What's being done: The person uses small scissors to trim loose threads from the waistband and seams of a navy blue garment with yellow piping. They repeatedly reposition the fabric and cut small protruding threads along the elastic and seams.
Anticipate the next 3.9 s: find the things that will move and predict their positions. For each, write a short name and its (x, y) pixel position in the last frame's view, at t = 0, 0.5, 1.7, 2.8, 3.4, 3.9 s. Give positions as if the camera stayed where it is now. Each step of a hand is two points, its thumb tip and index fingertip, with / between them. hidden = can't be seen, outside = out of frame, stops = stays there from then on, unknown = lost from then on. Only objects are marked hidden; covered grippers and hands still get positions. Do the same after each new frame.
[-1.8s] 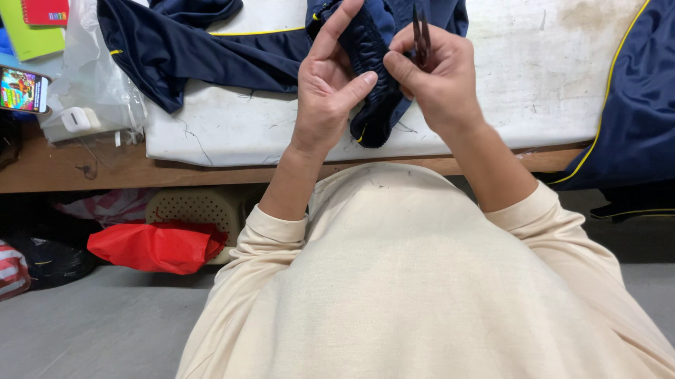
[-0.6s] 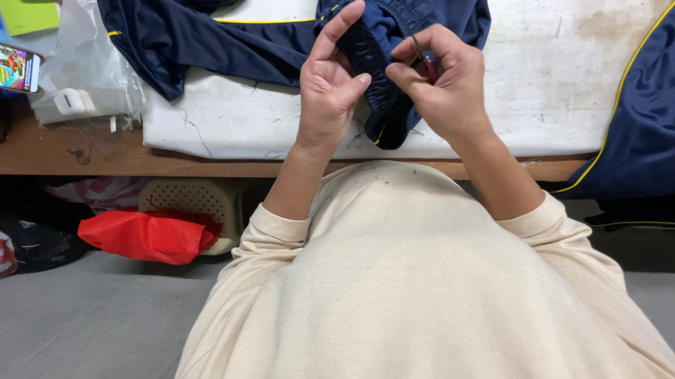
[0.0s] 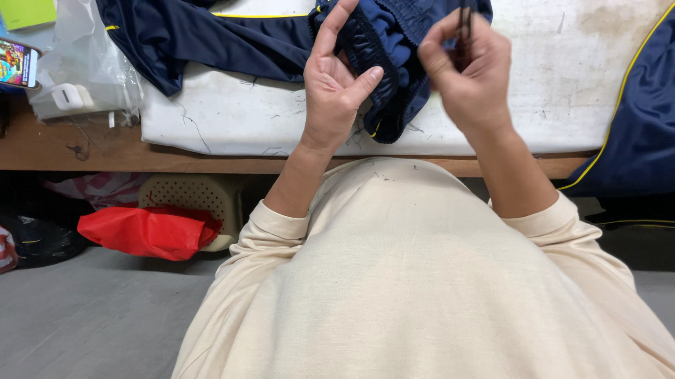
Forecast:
navy track pants with yellow piping: (388, 47) (387, 52) (418, 33) (380, 11) (389, 22) (393, 15)
small thread snips: (464, 34) (472, 12) (493, 11) (456, 61) (439, 32) (423, 46)
left hand: (382, 73)/(356, 9) (388, 75)/(356, 7) (307, 50)/(313, 58) (355, 74)/outside (384, 66)/outside (387, 71)/outside
right hand: (420, 45)/(429, 51) (436, 39)/(455, 39) outside/(457, 17) (413, 61)/(429, 50) (426, 54)/(438, 43) (399, 56)/(430, 43)

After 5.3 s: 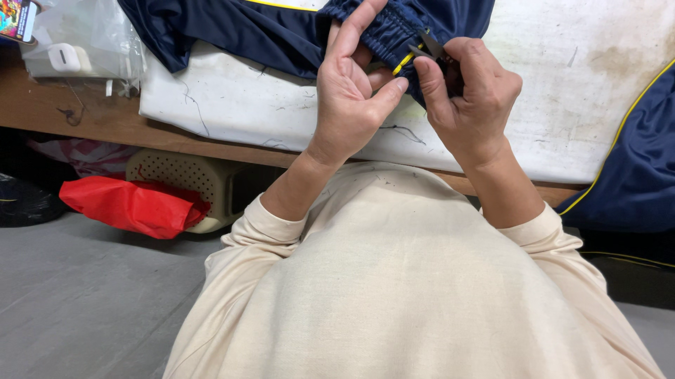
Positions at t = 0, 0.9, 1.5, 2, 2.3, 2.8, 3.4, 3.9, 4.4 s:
navy track pants with yellow piping: (406, 26) (411, 32) (420, 34) (403, 35) (415, 44) (429, 37) (439, 24) (418, 38) (396, 29)
small thread snips: (438, 53) (630, 37) (462, 47) (465, 29) (482, 19) (664, 19) (513, 126) (417, 181) (454, 75)
left hand: (403, 80)/(378, 6) (369, 63)/outside (421, 79)/(404, 7) outside (406, 78)/(414, 31) (400, 74)/(396, 38) (324, 60)/(355, 52) (354, 65)/(330, 8) (358, 75)/(317, 9)
right hand: (416, 56)/(444, 57) (516, 46)/(515, 45) (440, 62)/(433, 58) (446, 52)/(440, 59) (451, 42)/(444, 42) (545, 14)/(557, 24) (510, 78)/(516, 73) (419, 133)/(414, 137) (429, 71)/(473, 46)

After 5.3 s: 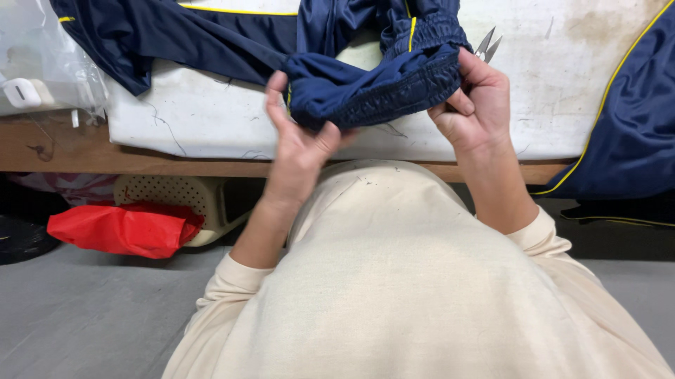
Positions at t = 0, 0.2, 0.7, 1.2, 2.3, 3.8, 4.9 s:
navy track pants with yellow piping: (369, 63) (370, 55) (366, 36) outside (456, 27) (446, 40) (444, 52)
small thread snips: (484, 53) (486, 50) outside outside (423, 77) (452, 128) (501, 70)
left hand: (335, 120)/(277, 69) (386, 152)/(305, 76) (364, 132)/(393, 107) outside (372, 49)/(367, 52) (329, 58)/(378, 66) (399, 72)/(414, 70)
right hand: (462, 52)/(460, 54) (460, 42)/(451, 43) (407, 9)/outside (662, 18)/(658, 29) (386, 77)/(412, 75) (418, 100)/(414, 89) (477, 76)/(447, 91)

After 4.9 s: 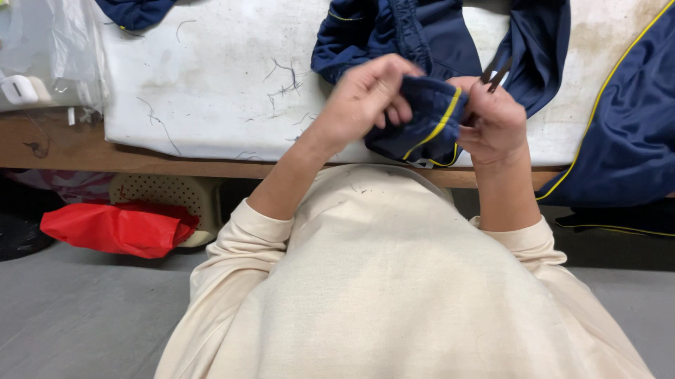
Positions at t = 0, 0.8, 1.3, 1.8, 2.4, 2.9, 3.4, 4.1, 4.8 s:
navy track pants with yellow piping: (438, 58) (435, 59) (426, 79) outside (380, 60) (362, 59) (337, 63) (399, 56) (417, 50)
small thread snips: (494, 77) (461, 169) hidden hidden (479, 116) (429, 147) (422, 6) outside (393, 10)
left hand: (393, 77)/(409, 75) (346, 105)/(331, 60) (371, 181)/(389, 167) (199, 59)/(210, 46) (301, 112)/(303, 116) (319, 124)/(314, 104) (266, 102)/(268, 86) (288, 69)/(322, 56) (295, 66)/(321, 61)
right hand: (470, 83)/(441, 96) (453, 125)/(460, 117) (366, 34)/(385, 2) outside (479, 110)/(481, 75) (415, 128)/(423, 120) (384, 19)/(396, 8) (531, 1)/outside (349, 19)/(352, 28)

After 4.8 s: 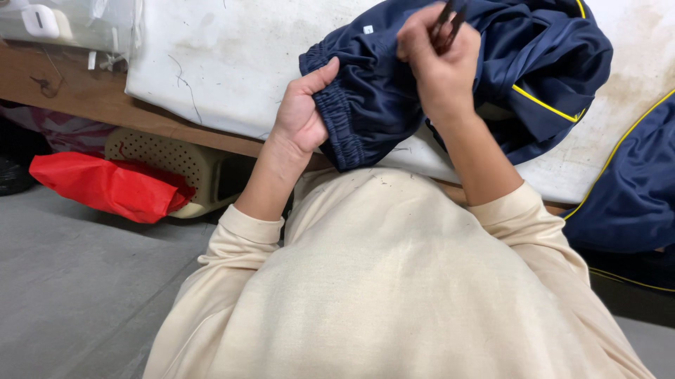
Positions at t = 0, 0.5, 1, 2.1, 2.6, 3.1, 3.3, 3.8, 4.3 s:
navy track pants with yellow piping: (480, 68) (482, 55) (493, 54) (493, 54) (462, 77) (471, 75) (454, 83) (465, 80) (503, 71)
small thread snips: (447, 23) (416, 74) (433, 39) (414, 26) (604, 116) (590, 95) (584, 87) (551, 82) (624, 23)
left hand: (333, 57)/(360, 57) (339, 69)/(364, 65) (385, 64)/(392, 55) (325, 0)/outside (322, 72)/(313, 90) (268, 2)/(337, 12) (300, 45)/(345, 51) (369, 138)/(386, 69) (367, 65)/(386, 46)
right hand: (401, 22)/(402, 32) (384, 51)/(388, 59) (390, 44)/(392, 48) (429, 39)/(443, 48) (534, 118)/(601, 96) (613, 57)/(642, 37) (552, 64)/(560, 68) (503, 87)/(510, 78) outside/(618, 7)

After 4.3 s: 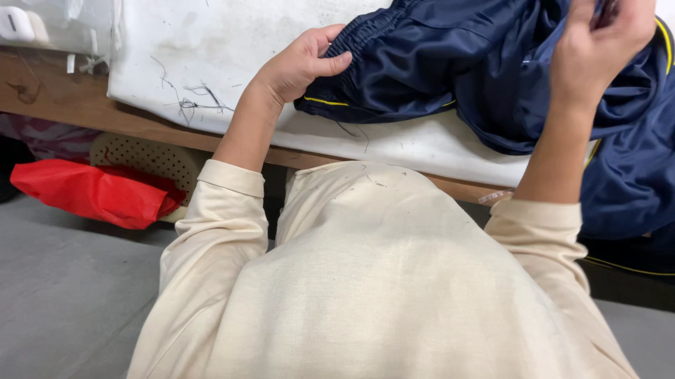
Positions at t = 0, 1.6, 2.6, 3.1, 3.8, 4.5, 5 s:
navy track pants with yellow piping: (490, 63) (477, 34) (478, 62) (478, 62) (479, 63) (482, 56) (533, 44)
small thread snips: (606, 13) (509, 66) (391, 30) (406, 26) (429, 21) (621, 112) hidden
left hand: (355, 61)/(373, 41) (311, 11)/(331, 23) (333, 66)/(331, 34) (314, 35)/(315, 42) (301, 32)/(302, 40) unknown
right hand: outside (499, 73)/(510, 44) (384, 24)/(379, 10) unknown

